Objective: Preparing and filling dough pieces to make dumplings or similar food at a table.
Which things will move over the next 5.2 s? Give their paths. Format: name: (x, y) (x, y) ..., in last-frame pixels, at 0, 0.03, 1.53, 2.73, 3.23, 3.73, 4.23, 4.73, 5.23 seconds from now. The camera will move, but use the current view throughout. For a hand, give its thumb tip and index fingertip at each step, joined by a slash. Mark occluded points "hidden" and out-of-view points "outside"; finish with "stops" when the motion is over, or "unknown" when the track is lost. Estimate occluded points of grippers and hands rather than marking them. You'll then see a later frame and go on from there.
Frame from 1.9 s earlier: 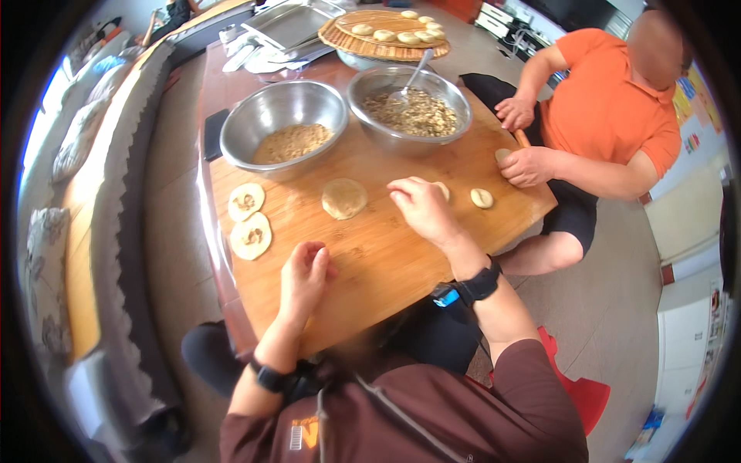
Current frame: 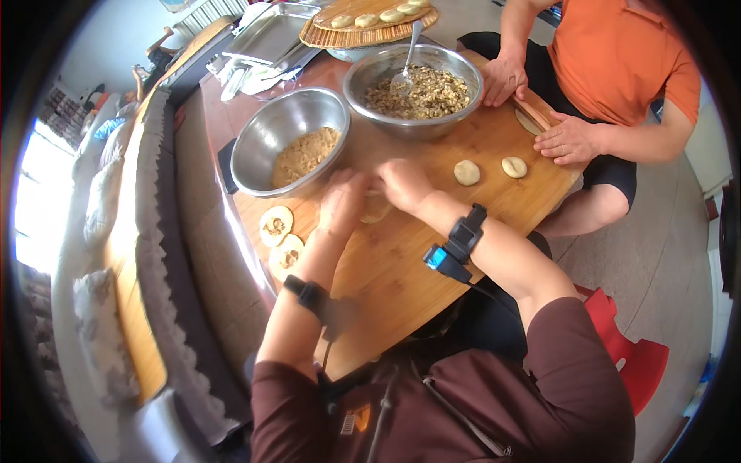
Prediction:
dough piece spread with paste: (373, 205) (372, 205) (362, 216) (367, 257) (369, 284) (372, 284) stops
left hand: (361, 185)/(365, 180) (360, 187)/(363, 182) (352, 209)/(355, 204) (355, 249)/(351, 246) (360, 296)/(345, 274) (356, 314)/(341, 294) (361, 313)/(342, 292) (365, 298)/(350, 279) (370, 301)/(354, 279)
right hand: (374, 177)/(379, 177) (372, 182)/(377, 181) (371, 213)/(377, 214) (381, 258)/(378, 247) (405, 219)/(402, 206) (401, 187)/(405, 184) (322, 134)/(315, 131) (394, 271)/(391, 252) (353, 227)/(355, 222)

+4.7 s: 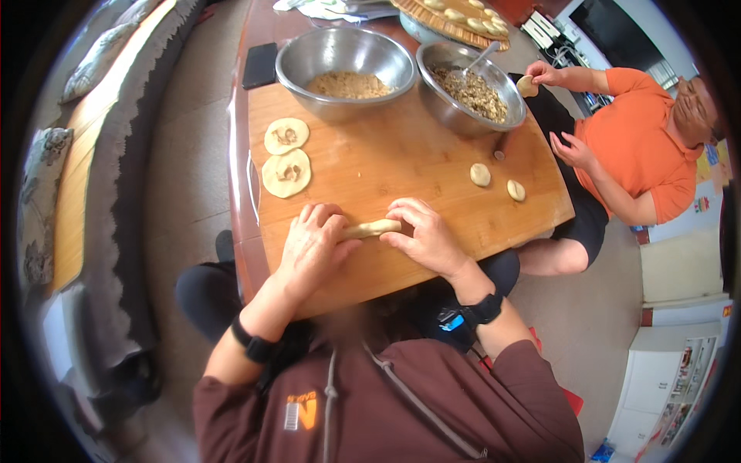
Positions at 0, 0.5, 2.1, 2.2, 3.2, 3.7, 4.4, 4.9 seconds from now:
dough piece spread with paste: (368, 229) (369, 229) (366, 235) (365, 235) (358, 237) (355, 236) (347, 242) (341, 250)
left hand: (349, 245)/(343, 219) (353, 249)/(348, 220) (355, 252)/(351, 237) (355, 252)/(351, 238) (352, 247)/(343, 240) (347, 246)/(345, 239) (339, 256)/(334, 253) (323, 243)/(324, 233)
right hand: (388, 230)/(391, 211) (362, 173)/(365, 170) (382, 220)/(384, 215) (382, 222)/(383, 217) (375, 232)/(373, 225) (365, 233)/(363, 221) (354, 244)/(352, 237) (349, 253)/(353, 250)

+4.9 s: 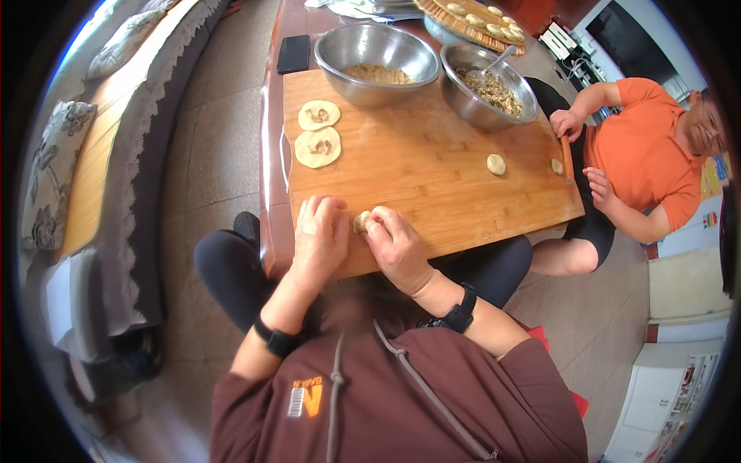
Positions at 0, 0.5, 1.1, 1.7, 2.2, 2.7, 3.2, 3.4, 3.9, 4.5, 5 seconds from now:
dough piece spread with paste: (364, 221) (350, 225) (353, 224) (357, 214) (362, 225) (361, 225) (350, 216) (357, 212) (370, 210) (519, 169) (519, 169)
left hand: (346, 215)/(347, 205) (335, 230)/(335, 209) (350, 236)/(347, 211) (340, 218)/(337, 202) (345, 219)/(346, 211) (357, 216)/(356, 203) (350, 213)/(349, 200) (357, 206)/(359, 196) (369, 194)/(373, 199) (273, 145)/(272, 139) (291, 140)/(286, 138)
right hand: (370, 225)/(374, 222) (364, 231)/(360, 211) (360, 219)/(357, 204) (345, 192)/(358, 153) (353, 181)/(366, 142) (376, 213)/(373, 202) (368, 213)/(369, 197) (370, 210)/(371, 192) (389, 199)/(383, 185) (521, 178)/(524, 168) (341, 123)/(341, 123)

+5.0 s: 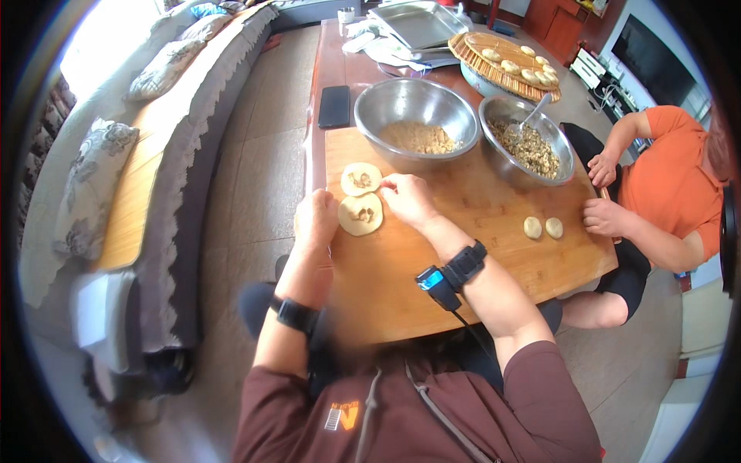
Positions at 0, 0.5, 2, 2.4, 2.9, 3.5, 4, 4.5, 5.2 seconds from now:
flat dough round with brown paste: (360, 214) (364, 214) (413, 264) stops
left hand: (333, 199)/(328, 196) (347, 208)/(339, 207) (376, 275)/(377, 270) (397, 300)/(398, 278) (398, 296)/(398, 276) (394, 290)/(395, 276) (389, 287)/(393, 277) (389, 284)/(393, 274) (386, 280)/(390, 274)
right hand: (381, 186)/(382, 185) (381, 195)/(387, 191) (434, 256)/(439, 247) (407, 281)/(413, 249) (409, 293)/(428, 246) (402, 285)/(421, 241) (404, 300)/(419, 252) (401, 303)/(410, 258) (409, 296)/(412, 263)

